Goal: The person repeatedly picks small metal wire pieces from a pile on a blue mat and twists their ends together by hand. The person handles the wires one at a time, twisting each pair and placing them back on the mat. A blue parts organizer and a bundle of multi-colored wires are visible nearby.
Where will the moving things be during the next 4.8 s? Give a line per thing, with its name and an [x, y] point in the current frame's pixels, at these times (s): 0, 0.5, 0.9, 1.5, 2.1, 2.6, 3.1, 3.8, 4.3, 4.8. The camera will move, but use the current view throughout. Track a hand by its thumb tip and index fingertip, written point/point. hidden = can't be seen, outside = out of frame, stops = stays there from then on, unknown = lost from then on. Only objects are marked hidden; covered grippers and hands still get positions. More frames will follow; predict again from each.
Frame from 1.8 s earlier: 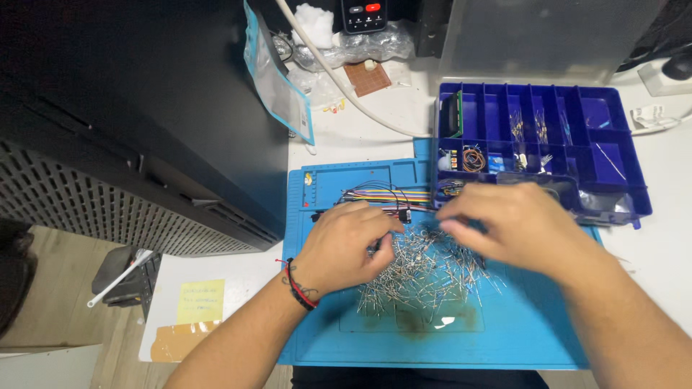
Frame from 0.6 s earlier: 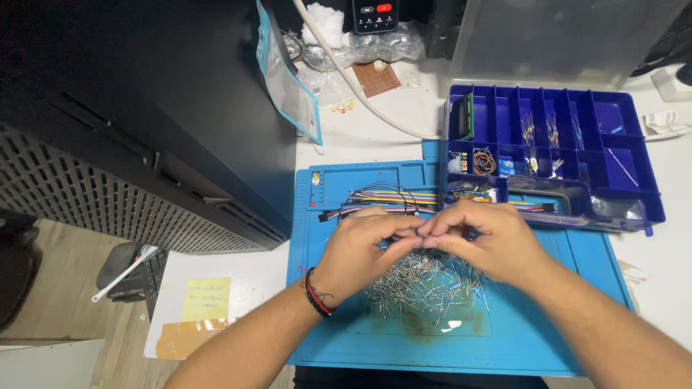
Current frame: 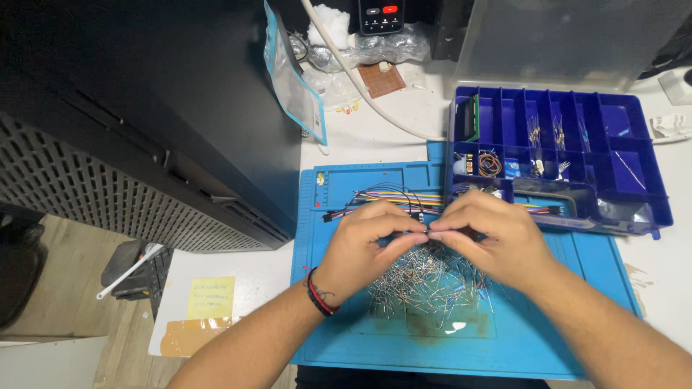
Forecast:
small resistor with thin wire leads: [428, 231] [428, 231] [427, 228] [570, 124] hidden hidden hidden hidden hidden hidden
left hand: [424, 235]/[426, 228] [424, 235]/[428, 229] [418, 231]/[423, 230] [415, 225]/[414, 223] [378, 227]/[414, 219] [384, 222]/[419, 224] [420, 245]/[430, 222] [421, 232]/[425, 228] [422, 231]/[424, 226] [429, 245]/[425, 225]
right hand: [435, 228]/[434, 228] [434, 228]/[432, 228] [438, 221]/[435, 223] [578, 128]/[579, 120] [447, 241]/[445, 226] [433, 262]/[435, 251] [438, 237]/[434, 232] [431, 238]/[428, 230] [430, 235]/[430, 233] [438, 227]/[436, 226]

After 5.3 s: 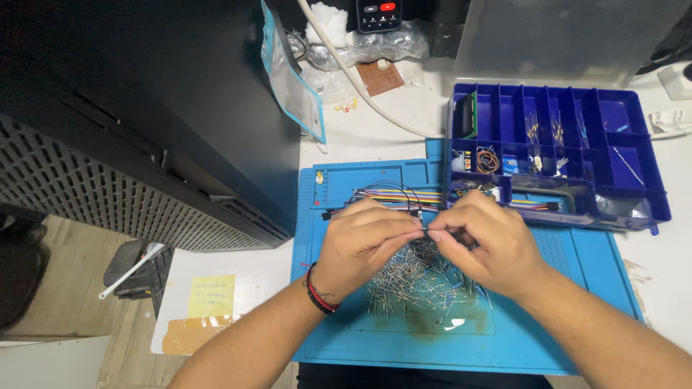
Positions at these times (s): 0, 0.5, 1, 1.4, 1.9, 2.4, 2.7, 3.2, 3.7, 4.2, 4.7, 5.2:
small resistor with thin wire leads: [425, 229] [428, 234] [426, 236] [426, 235] [533, 123] hidden hidden hidden hidden hidden hidden hidden
left hand: [417, 231]/[421, 229] [420, 236]/[428, 232] [421, 235]/[427, 234] [421, 237]/[429, 236] [399, 212]/[401, 213] [406, 221]/[410, 217] [393, 214]/[416, 212] [393, 220]/[414, 220] [417, 239]/[423, 229] [417, 237]/[422, 232] [422, 233]/[426, 211] [419, 231]/[421, 212]
right hand: [435, 230]/[435, 228] [434, 233]/[433, 232] [433, 238]/[434, 237] [431, 235]/[432, 233] [549, 130]/[543, 121] [547, 132]/[550, 119] [439, 254]/[434, 239] [434, 250]/[430, 250] [434, 235]/[429, 236] [432, 234]/[426, 231] [439, 225]/[436, 224] [438, 226]/[440, 228]

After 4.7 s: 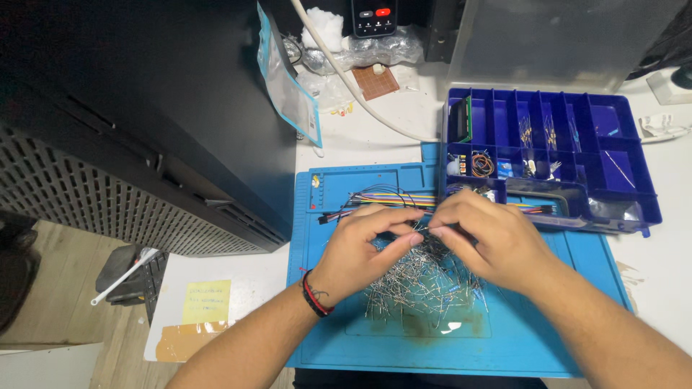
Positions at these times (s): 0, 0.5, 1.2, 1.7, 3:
left hand: [419, 236]/[423, 214] [416, 234]/[418, 215] [412, 233]/[417, 232] [412, 235]/[418, 235] [419, 242]/[423, 243]
right hand: [435, 228]/[433, 227] [435, 229]/[436, 231] [426, 238]/[429, 238] [424, 240]/[425, 243] [427, 240]/[430, 236]

